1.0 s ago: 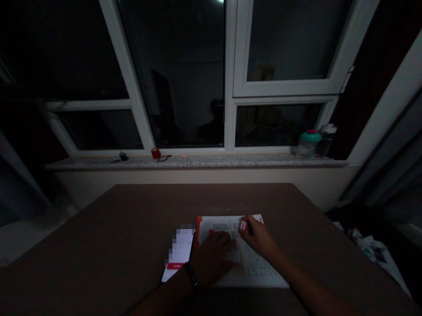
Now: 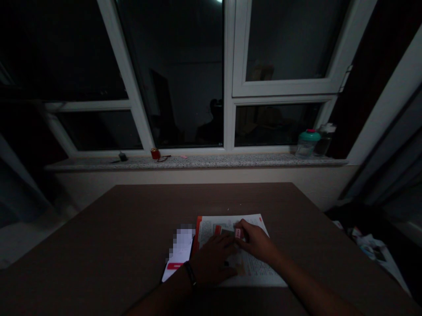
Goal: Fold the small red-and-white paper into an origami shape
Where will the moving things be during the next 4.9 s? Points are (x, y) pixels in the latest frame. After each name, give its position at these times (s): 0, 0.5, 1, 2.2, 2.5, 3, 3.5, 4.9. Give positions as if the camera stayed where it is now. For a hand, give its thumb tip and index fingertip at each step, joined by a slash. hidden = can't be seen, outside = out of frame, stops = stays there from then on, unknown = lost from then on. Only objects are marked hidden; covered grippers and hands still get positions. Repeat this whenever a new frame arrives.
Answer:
small red-and-white paper: (226, 233) (226, 239) (226, 238) (231, 248) (235, 250) (236, 254) stops
small pink eraser: (238, 233) (240, 231) (247, 222) hidden hidden hidden hidden hidden
left hand: (239, 277)/(242, 252) (241, 277)/(242, 258) (242, 274)/(243, 253) (233, 266)/(235, 245) (234, 268)/(236, 249) (233, 268)/(237, 255) (233, 269)/(236, 259) (234, 272)/(235, 264)
right hand: (239, 240)/(237, 232) (240, 236)/(241, 231) (246, 226)/(247, 222) (249, 243)/(245, 241) (245, 247)/(241, 244) (245, 254)/(238, 252) (244, 257)/(236, 257) (246, 252)/(231, 239)

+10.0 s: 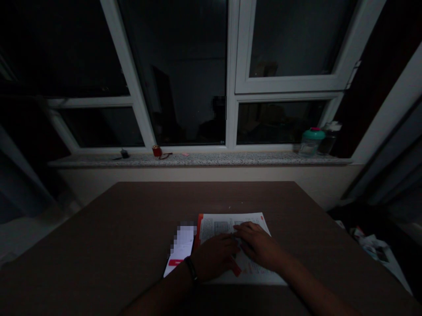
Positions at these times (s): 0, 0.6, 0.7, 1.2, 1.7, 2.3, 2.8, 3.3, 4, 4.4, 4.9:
small pink eraser: hidden hidden hidden hidden hidden hidden hidden hidden (254, 235) (253, 231) (245, 236)
left hand: (237, 268)/(242, 257) (236, 267)/(242, 256) (236, 267)/(243, 257) (236, 265)/(243, 259) (237, 265)/(244, 256) (234, 260)/(244, 256) (234, 259)/(243, 259) (234, 261)/(243, 259) (236, 268)/(243, 257) (237, 275)/(242, 255) (239, 275)/(242, 259)
right hand: (246, 246)/(232, 235) (246, 245)/(236, 241) (246, 245)/(236, 241) (247, 247)/(236, 242) (247, 246)/(235, 239) (248, 246)/(241, 251) (248, 246)/(239, 248) (253, 248)/(241, 251) (260, 241)/(252, 235) (254, 235)/(255, 236) (246, 241)/(246, 240)

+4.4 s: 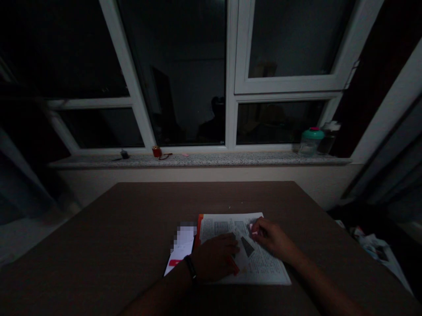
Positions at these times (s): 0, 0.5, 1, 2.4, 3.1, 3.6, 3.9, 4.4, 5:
small pink eraser: (253, 231) (245, 236) (245, 245) (246, 238) (243, 230) (242, 234) (242, 234) (244, 227) (241, 240)
left hand: (237, 275)/(242, 255) (239, 275)/(243, 259) (239, 275)/(243, 260) (233, 275)/(238, 262) (232, 274)/(236, 264) (233, 275)/(243, 258) (233, 276)/(242, 260) (234, 272)/(243, 251) (231, 267)/(242, 244)
right hand: (254, 235)/(255, 236) (246, 241)/(247, 240) (248, 250)/(249, 249) (245, 241)/(249, 242) (246, 231)/(246, 236) (244, 237)/(244, 240) (244, 235)/(244, 241) (246, 228)/(246, 231) (244, 248)/(247, 249)

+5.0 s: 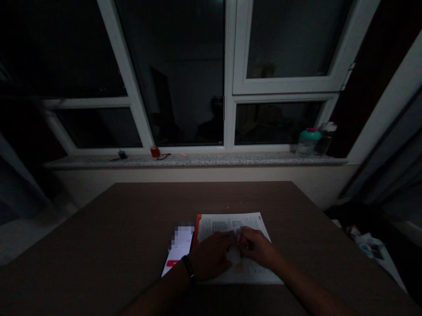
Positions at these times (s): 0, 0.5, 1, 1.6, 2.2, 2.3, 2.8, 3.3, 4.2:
small red-and-white paper: (234, 247) (235, 245) (235, 245) (235, 243) (237, 251) (237, 252) (238, 250) (231, 244) (229, 231)
small pink eraser: (239, 241) (240, 236) (240, 242) (242, 237) (240, 240) (240, 239) (243, 226) (247, 227) hidden
left hand: (229, 267)/(240, 244) (229, 264)/(240, 240) (230, 263)/(242, 245) (231, 263)/(242, 246) (227, 267)/(242, 255) (229, 268)/(242, 256) (236, 271)/(244, 250) (235, 268)/(241, 249) (227, 253)/(233, 245)
right hand: (242, 248)/(245, 249) (243, 240)/(245, 245) (242, 249)/(248, 251) (244, 242)/(246, 246) (242, 243)/(244, 245) (242, 244)/(244, 246) (247, 229)/(246, 234) (249, 230)/(249, 231) (243, 252)/(237, 253)

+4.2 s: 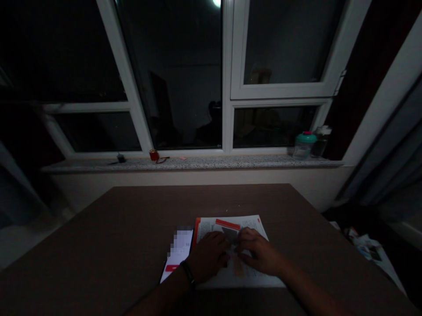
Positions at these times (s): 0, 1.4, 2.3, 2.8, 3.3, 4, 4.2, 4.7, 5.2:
small red-and-white paper: (228, 234) (235, 241) (232, 237) stops
left hand: (227, 257)/(232, 248) (233, 261)/(234, 254) (231, 259)/(238, 243) (231, 264)/(234, 254) (235, 276)/(238, 262) (235, 287)/(239, 264) stops
right hand: (242, 256)/(236, 257) (242, 240)/(239, 241) (241, 244)/(231, 234) (242, 245)/(231, 235) (241, 247)/(230, 234) stops

